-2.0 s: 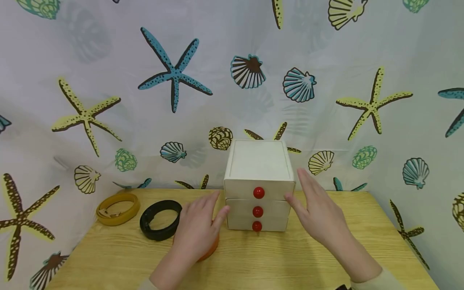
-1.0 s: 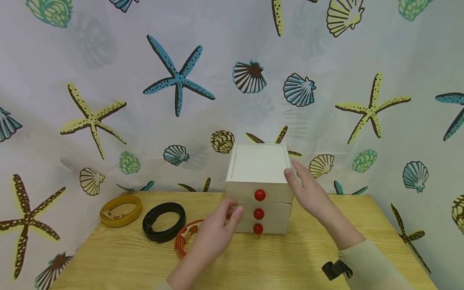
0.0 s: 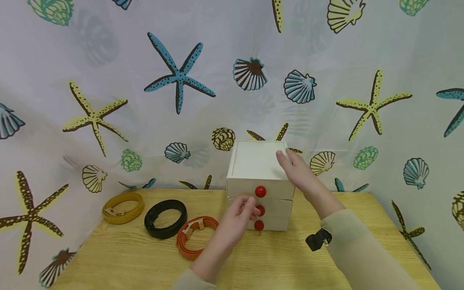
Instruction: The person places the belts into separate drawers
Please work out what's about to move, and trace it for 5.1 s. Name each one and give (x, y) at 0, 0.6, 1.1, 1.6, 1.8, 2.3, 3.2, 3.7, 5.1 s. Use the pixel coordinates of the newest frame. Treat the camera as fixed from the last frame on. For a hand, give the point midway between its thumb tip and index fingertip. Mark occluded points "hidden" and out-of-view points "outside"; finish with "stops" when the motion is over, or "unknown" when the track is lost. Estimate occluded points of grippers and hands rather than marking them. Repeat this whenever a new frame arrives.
left hand: (242, 194) (244, 193) (244, 193) (246, 192) (246, 191) (246, 190) (248, 189) stops

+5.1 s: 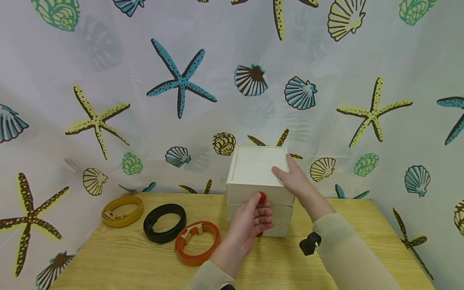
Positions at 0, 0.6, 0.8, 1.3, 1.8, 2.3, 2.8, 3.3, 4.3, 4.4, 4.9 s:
white drawer with red knob: (260, 195) (260, 195) (261, 195) (261, 197) (261, 200) (261, 203) (261, 205) (261, 207) stops
left hand: (250, 193) (250, 194) (250, 194) (250, 196) (250, 199) (250, 203) (250, 206) (250, 210) (251, 215) stops

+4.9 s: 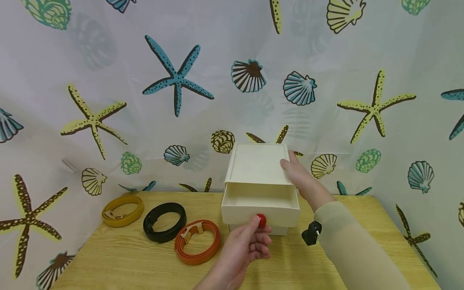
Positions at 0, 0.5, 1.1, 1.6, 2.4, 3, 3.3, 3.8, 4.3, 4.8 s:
left hand: (250, 214) (250, 218) (251, 225) (252, 230) (251, 234) (251, 233) (249, 234) (244, 234) (237, 235) (230, 240)

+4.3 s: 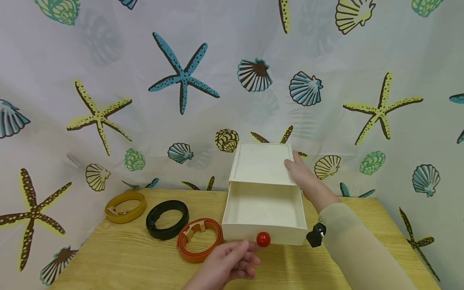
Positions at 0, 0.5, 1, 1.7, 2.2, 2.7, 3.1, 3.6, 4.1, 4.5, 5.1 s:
left hand: (241, 234) (234, 239) (224, 241) (214, 235) (208, 229) (205, 230) (205, 234) (202, 234) (201, 234) (201, 237) (201, 239)

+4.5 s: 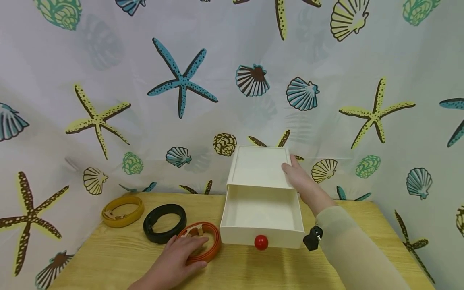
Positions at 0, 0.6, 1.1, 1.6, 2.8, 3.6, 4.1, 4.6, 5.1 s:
coiled orange belt: (201, 242) (200, 241) (199, 242) (200, 239) (198, 226) (193, 209) (195, 203) (197, 198) (206, 196)
left hand: (199, 240) (199, 243) (199, 246) (200, 240) (195, 227) (189, 212) (190, 207) (192, 205) (199, 205)

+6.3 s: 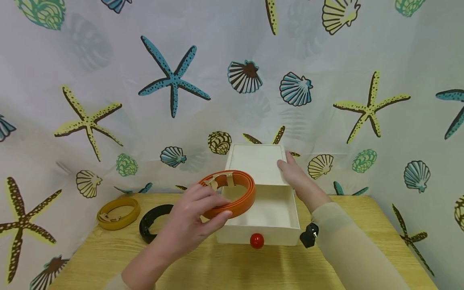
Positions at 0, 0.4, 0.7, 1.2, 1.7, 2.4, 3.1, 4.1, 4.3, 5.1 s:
coiled orange belt: (227, 194) (239, 198) (244, 198) (249, 201) (254, 203) (258, 205) (260, 206) stops
left hand: (220, 204) (230, 208) (235, 208) (240, 208) (245, 208) (248, 209) (250, 207) (252, 205) (251, 206) (248, 208)

